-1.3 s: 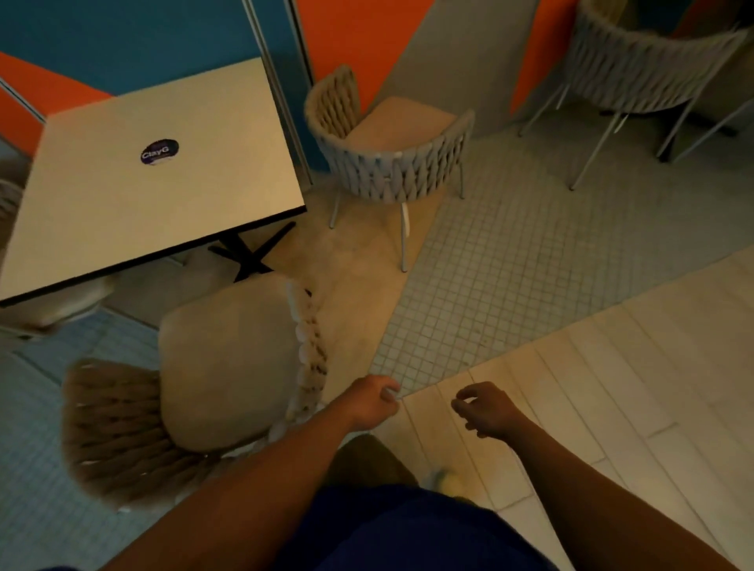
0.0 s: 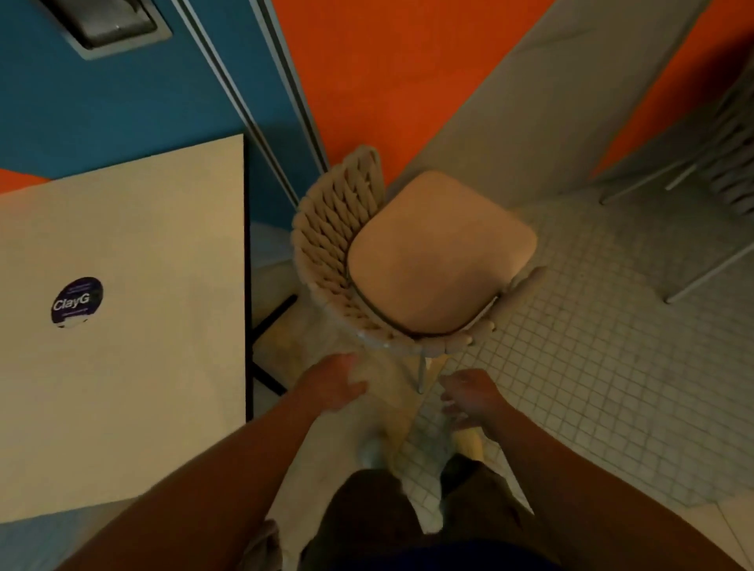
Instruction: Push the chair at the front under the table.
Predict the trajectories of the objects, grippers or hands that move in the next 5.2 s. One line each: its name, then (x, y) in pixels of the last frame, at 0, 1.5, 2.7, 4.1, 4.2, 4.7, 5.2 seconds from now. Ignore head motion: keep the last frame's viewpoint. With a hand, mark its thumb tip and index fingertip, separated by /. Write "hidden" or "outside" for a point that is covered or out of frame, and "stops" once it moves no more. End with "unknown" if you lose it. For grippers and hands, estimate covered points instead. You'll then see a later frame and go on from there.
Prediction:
woven beige armchair: (418, 259) (412, 293) (412, 292) (415, 290) (414, 291) (415, 286) (421, 290)
left hand: (370, 384)/(358, 357) (462, 362)/(428, 368) (327, 333)/(325, 333) (402, 360)/(379, 373) (405, 361)/(361, 368) (445, 391)/(408, 360) (485, 363)/(443, 335)
right hand: (437, 378)/(443, 390) (484, 334)/(493, 342) (430, 358)/(436, 365) (514, 312)/(527, 323) (523, 320)/(539, 335) (519, 361)/(502, 330) (527, 343)/(507, 321)

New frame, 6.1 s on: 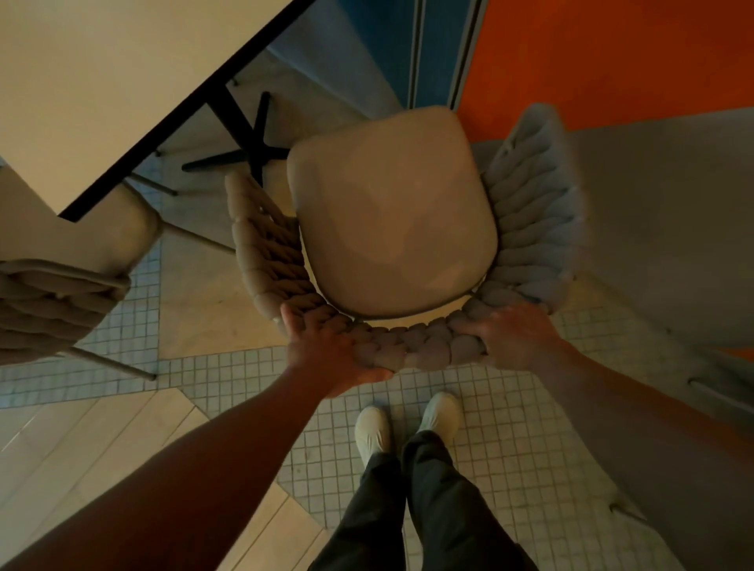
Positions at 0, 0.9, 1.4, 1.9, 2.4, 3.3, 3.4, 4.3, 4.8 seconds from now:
woven beige armchair: (401, 241) (407, 239) (430, 229) (426, 225) (427, 209) (456, 184) (452, 187) (479, 192) (458, 170)
left hand: (394, 369)/(369, 322) (352, 326)/(338, 344) (395, 340)/(377, 341) (417, 329)/(377, 342) (451, 308)/(417, 329) (452, 279)/(432, 305) (438, 284)/(416, 308) (465, 293)/(465, 287) (448, 272)/(437, 272)
right hand: (465, 359)/(456, 328) (497, 322)/(508, 342) (496, 319)/(504, 314) (521, 287)/(522, 281) (537, 244)/(533, 240) (553, 161)/(547, 183) (547, 157)/(545, 172) (573, 168)/(572, 159) (554, 146)/(556, 139)

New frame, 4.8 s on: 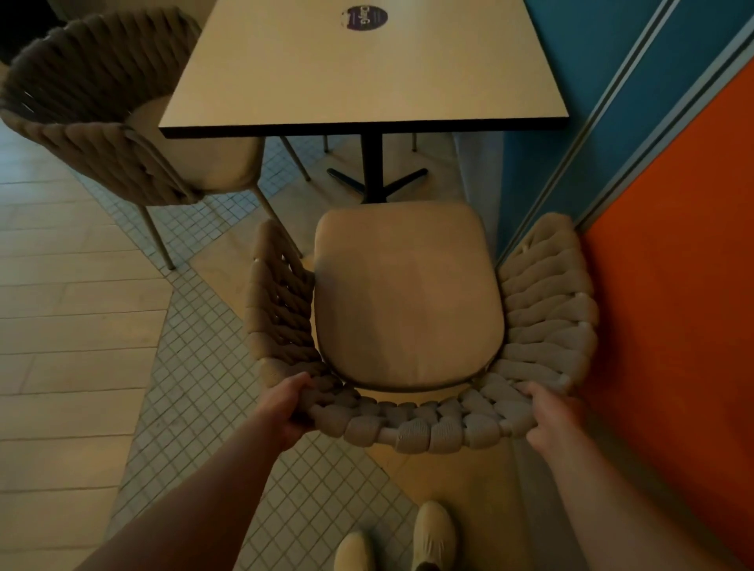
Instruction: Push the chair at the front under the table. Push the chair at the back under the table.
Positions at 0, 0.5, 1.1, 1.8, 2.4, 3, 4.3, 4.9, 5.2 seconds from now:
woven beige armchair: (412, 324) (418, 291) (420, 260) (421, 253) (421, 277) (416, 262) stops
left hand: (315, 386)/(319, 380) (329, 334)/(330, 333) (338, 289)/(335, 290) (358, 290)/(340, 291) (349, 327)/(334, 324) (344, 306)/(327, 307) (367, 420)/(361, 381) (150, 411)/(172, 373) outside
right hand: (513, 387)/(532, 386) (511, 327)/(528, 334) (509, 290)/(525, 296) (510, 279)/(521, 281) (511, 321)/(523, 317) (504, 299)/(521, 301) (456, 390)/(475, 368) (256, 389)/(303, 372) (78, 384)/(150, 356)

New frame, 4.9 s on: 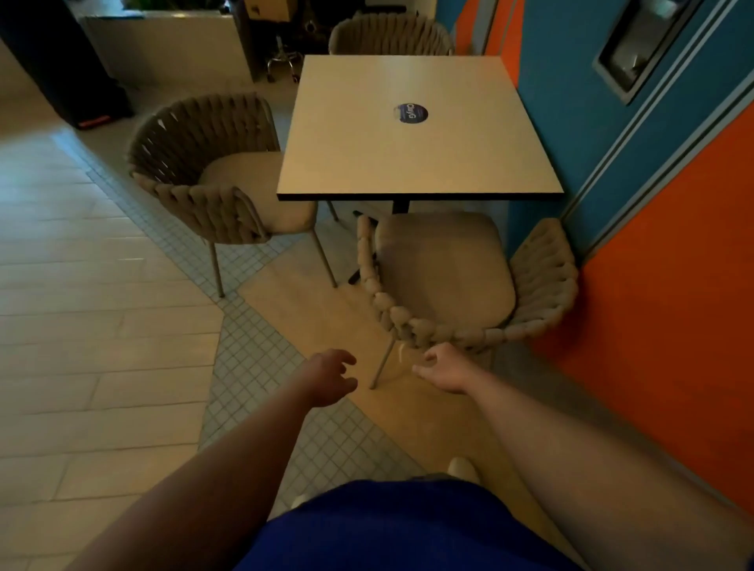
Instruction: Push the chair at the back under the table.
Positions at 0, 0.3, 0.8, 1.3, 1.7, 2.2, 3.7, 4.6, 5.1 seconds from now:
woven beige armchair: (230, 182) (230, 182) (230, 182) (230, 182) (230, 182) (230, 182) (217, 166) (236, 165) (239, 163)
left hand: (356, 378)/(354, 359) (239, 382)/(243, 360) (138, 302)/(152, 290) (62, 219)/(81, 214) (12, 172)/(35, 167) (63, 132)/(82, 134) (173, 117)/(178, 124) (197, 121)/(204, 118) (203, 120)/(209, 117)
right hand: (410, 367)/(426, 360) (309, 364)/(331, 351) (199, 297)/(230, 297) (127, 220)/(161, 227) (71, 193)/(106, 206) (89, 153)/(114, 171) (151, 163)/(148, 182) (177, 172)/(179, 186) (184, 173)/(181, 184)

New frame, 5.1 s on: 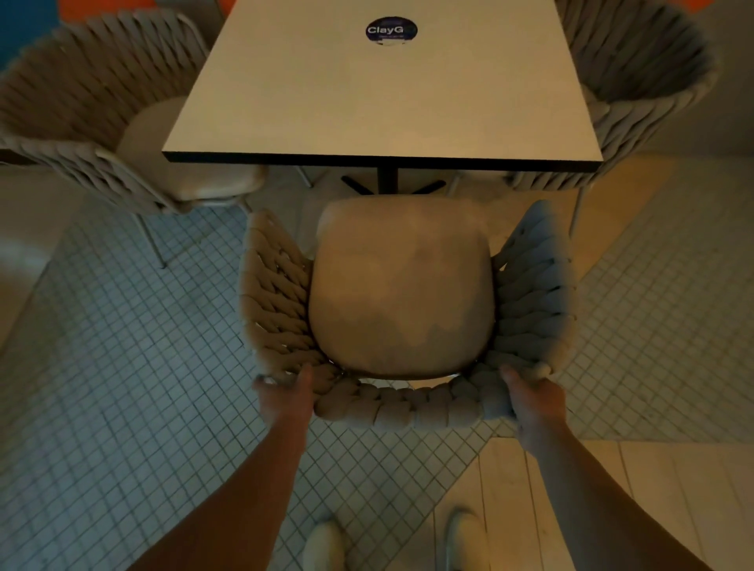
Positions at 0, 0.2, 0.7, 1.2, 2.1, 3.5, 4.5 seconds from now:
left hand: (309, 367)/(271, 372) (341, 395)/(325, 365) (364, 434)/(346, 393) (349, 460)/(334, 412) (353, 421)/(333, 374) (300, 509)/(307, 465) outside/(247, 532)
right hand: (503, 367)/(512, 382) (495, 389)/(512, 394) (439, 428)/(474, 408) (427, 453)/(466, 434) (434, 419)/(468, 400) (423, 526)/(449, 451) outside/(370, 482)

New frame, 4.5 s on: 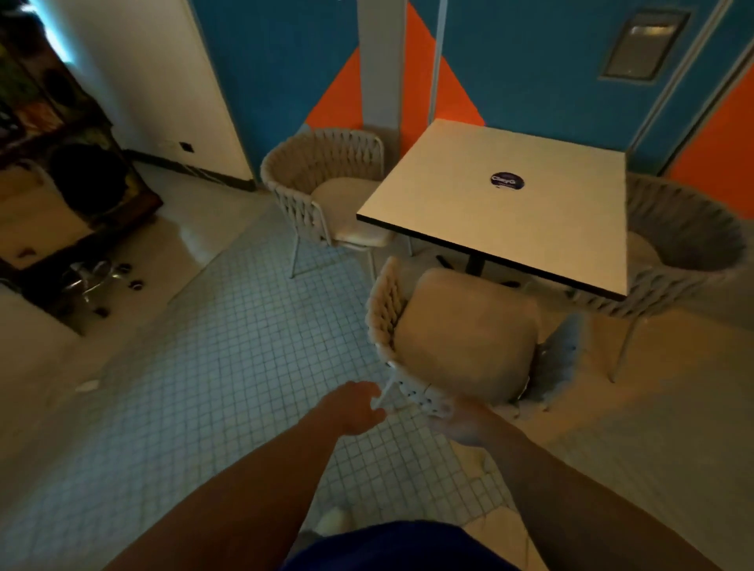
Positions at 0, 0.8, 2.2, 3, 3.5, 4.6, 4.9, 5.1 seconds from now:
woven beige armchair: (333, 194) (333, 194) (333, 194) (333, 194) (330, 189) (339, 205) (350, 210) (355, 212)
left hand: (388, 410)/(378, 390) (206, 338)/(208, 330) (183, 156)/(191, 157) (254, 125)/(260, 129) (291, 133)/(295, 133) (312, 148)/(323, 148) (323, 151)/(333, 152) (329, 153)/(340, 154)
right hand: (423, 415)/(436, 399) (255, 323)/(280, 317) (212, 157)/(231, 168) (255, 134)/(266, 154) (271, 147)/(273, 157) (279, 170)/(274, 175) (290, 173)/(284, 177) (295, 174)/(289, 178)

